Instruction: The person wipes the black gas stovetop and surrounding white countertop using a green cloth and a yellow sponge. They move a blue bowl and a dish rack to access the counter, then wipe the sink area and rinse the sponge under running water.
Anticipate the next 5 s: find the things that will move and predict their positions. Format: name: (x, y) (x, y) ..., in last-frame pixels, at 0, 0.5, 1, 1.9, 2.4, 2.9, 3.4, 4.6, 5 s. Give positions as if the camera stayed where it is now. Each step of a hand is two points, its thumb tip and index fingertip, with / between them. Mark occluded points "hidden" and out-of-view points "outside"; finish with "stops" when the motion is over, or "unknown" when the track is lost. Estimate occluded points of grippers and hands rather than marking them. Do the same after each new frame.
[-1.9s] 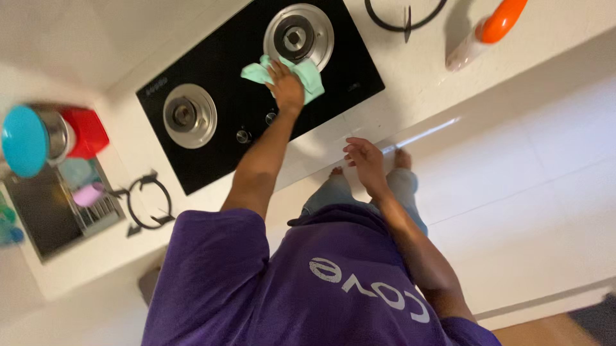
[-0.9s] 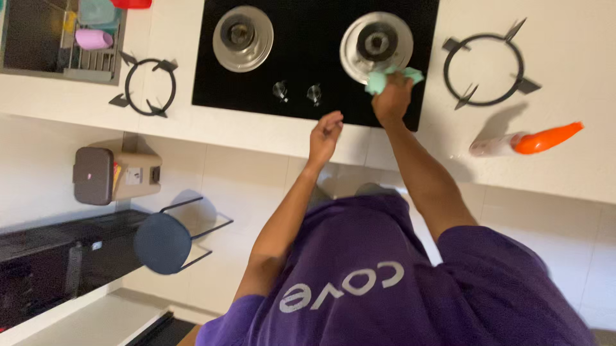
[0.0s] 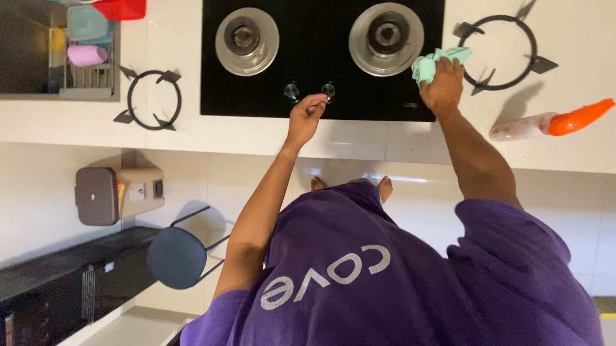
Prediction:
green cloth: (435, 64) (372, 72) (307, 60) (398, 92) (295, 122) (347, 113) (362, 122) (357, 128) (329, 136)
black burner grate: (498, 52) (498, 52) (498, 52) (498, 52) (498, 52) (508, 41) (519, 27) (441, 21) (444, 21)
left hand: (323, 104)/(325, 97) (312, 102)/(315, 96) (277, 105)/(278, 98) (296, 110)/(300, 104) (284, 110)/(283, 105) (330, 93)/(344, 94) (338, 103)/(354, 102) (332, 115)/(347, 109) (310, 119)/(324, 117)
right hand: (417, 76)/(427, 60) (353, 95)/(371, 68) (307, 88)/(313, 52) (381, 114)/(404, 92) (301, 122)/(301, 113) (481, 56)/(497, 60) (471, 49)/(458, 62) (418, 35)/(412, 53) (443, 33)/(434, 52)

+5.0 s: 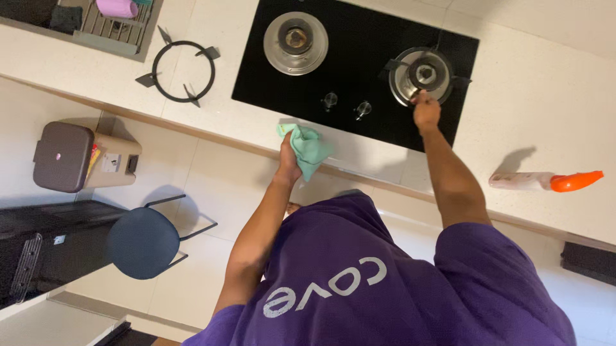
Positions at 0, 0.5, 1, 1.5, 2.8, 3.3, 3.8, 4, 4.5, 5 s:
green cloth: (307, 148) (222, 163) (135, 156) (142, 144) (205, 126) (228, 123) (224, 120) stops
black burner grate: (424, 76) (434, 99) stops
black burner grate: (184, 71) (184, 71) (158, 99) (210, 79) (317, 72) (317, 70) (299, 56) stops
left hand: (293, 129)/(307, 130) (222, 150)/(236, 143) (157, 143)/(167, 137) (179, 124)/(193, 127) (208, 115)/(225, 114) (230, 114)/(231, 112) (175, 27)/(185, 27) outside outside outside/(248, 0)
right hand: (423, 86)/(412, 100) (285, 131)/(283, 129) (183, 109)/(192, 125) (241, 103)/(246, 122) (326, 88)/(322, 99) (333, 84)/(329, 96) (275, 53)/(275, 53) (262, 7)/(259, 18) outside outside

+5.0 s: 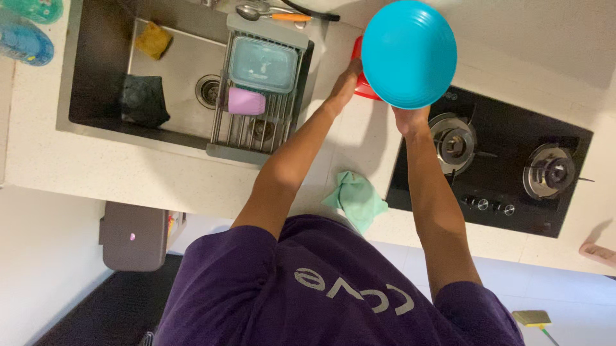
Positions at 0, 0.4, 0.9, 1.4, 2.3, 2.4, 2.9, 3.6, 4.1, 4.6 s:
stack of blue bowl, metal pot and red container: (405, 56) (420, 73) (441, 96) stops
bunch of utensils (black spatula, orange-handled spoon): (284, 13) (284, 13) (284, 13) (296, 25) (306, 44) (305, 53) (295, 101) (262, 115) (295, 113) (300, 117)
pink plastic cup: (246, 102) (246, 102) (246, 102) (246, 102) (246, 102) (246, 102) (246, 102) (246, 102) (264, 116) (271, 124)
left hand: (360, 59)/(369, 62) (366, 74)/(367, 70) (272, 138)/(273, 131) (273, 129)/(275, 122) (270, 124)/(273, 117) (271, 126)/(273, 121) (274, 138)/(273, 130) (244, 130)/(244, 122) (258, 122)/(254, 113) (262, 122)/(263, 119)
right hand: (419, 76)/(406, 66) (434, 101)/(424, 92) (361, 160)/(360, 153) (308, 45)/(318, 11) (309, 56)/(316, 47) (313, 63)/(318, 58) (285, 108)/(286, 111) (267, 124)/(268, 121) (293, 115)/(296, 118) (296, 117)/(295, 120)

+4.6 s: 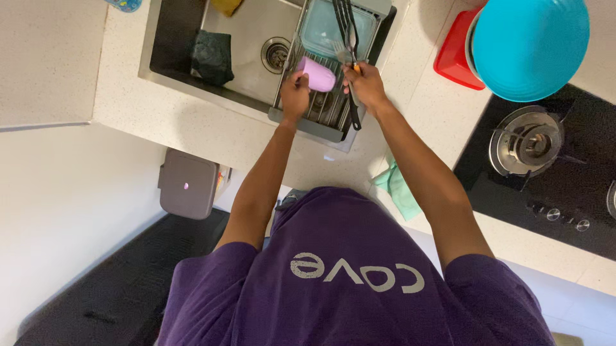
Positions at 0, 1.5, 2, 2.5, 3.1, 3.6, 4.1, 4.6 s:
green cloth: (398, 189) (398, 189) (398, 189) (398, 189) (424, 206) (410, 199) (449, 270) (455, 244)
bunch of utensils (black spatula, orange-handled spoon): (352, 60) (340, 63) (350, 47) (354, 70) (390, 213) stops
pink plastic cup: (317, 75) (320, 92) (322, 94) (337, 112) (366, 218) stops
left hand: (307, 75)/(307, 73) (305, 87)/(306, 83) (302, 89)/(302, 84) (305, 92)/(304, 81) (342, 152)/(348, 145) (368, 141)/(379, 140) (422, 191)/(421, 176) (425, 176)/(426, 181)
right hand: (344, 68)/(343, 72) (354, 21)/(357, 34) (336, 59)/(338, 66) (343, 82)/(346, 78) (408, 186)/(416, 174) (371, 183)/(379, 161) (433, 199)/(423, 183) (436, 234)/(440, 221)

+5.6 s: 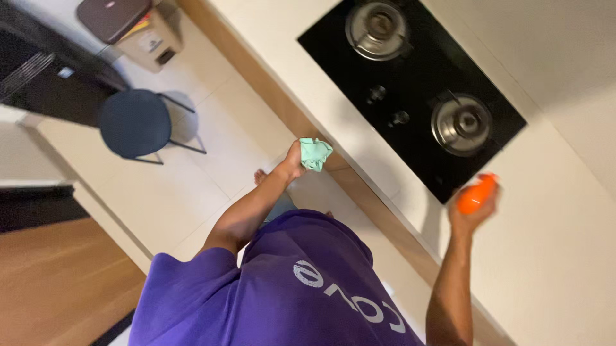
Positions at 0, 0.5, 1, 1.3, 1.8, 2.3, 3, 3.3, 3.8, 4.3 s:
green cloth: (315, 154) (223, 146) (197, 108) (203, 76) (201, 29) (225, 12) (267, 51) (270, 52) (281, 69) (308, 95)
spray bottle with orange nozzle: (473, 198) (247, 123) (221, 81) (217, 57) outside (236, 30) (367, 102) (332, 135) (353, 187) (367, 217)
left hand: (309, 140)/(320, 145) (212, 132)/(222, 133) (184, 93)/(193, 94) (184, 61)/(198, 62) (184, 11)/(197, 9) outside (266, 29)/(273, 38) (269, 32)/(275, 40) (284, 53)/(289, 62) (313, 73)/(318, 83)
right hand: (466, 188)/(479, 176) (253, 111)/(257, 96) (217, 62)/(224, 64) (208, 47)/(214, 42) outside (222, 19)/(225, 9) (378, 73)/(383, 81) (339, 102)/(343, 106) (357, 173)/(374, 182) (361, 202)/(371, 243)

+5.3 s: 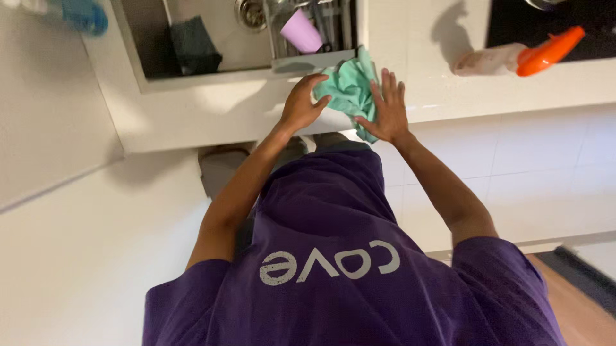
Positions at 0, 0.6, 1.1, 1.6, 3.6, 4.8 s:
green cloth: (350, 90) (163, 79) (139, 105) (179, 61) outside hidden
left hand: (330, 95)/(327, 74) (199, 136)/(202, 131) (144, 140)/(145, 136) (187, 96)/(187, 93) (281, 75)/(282, 70) (290, 53)/(291, 46)
right hand: (356, 117)/(372, 78) (165, 100)/(145, 68) (149, 96)/(130, 77) (193, 90)/(179, 70) outside unknown

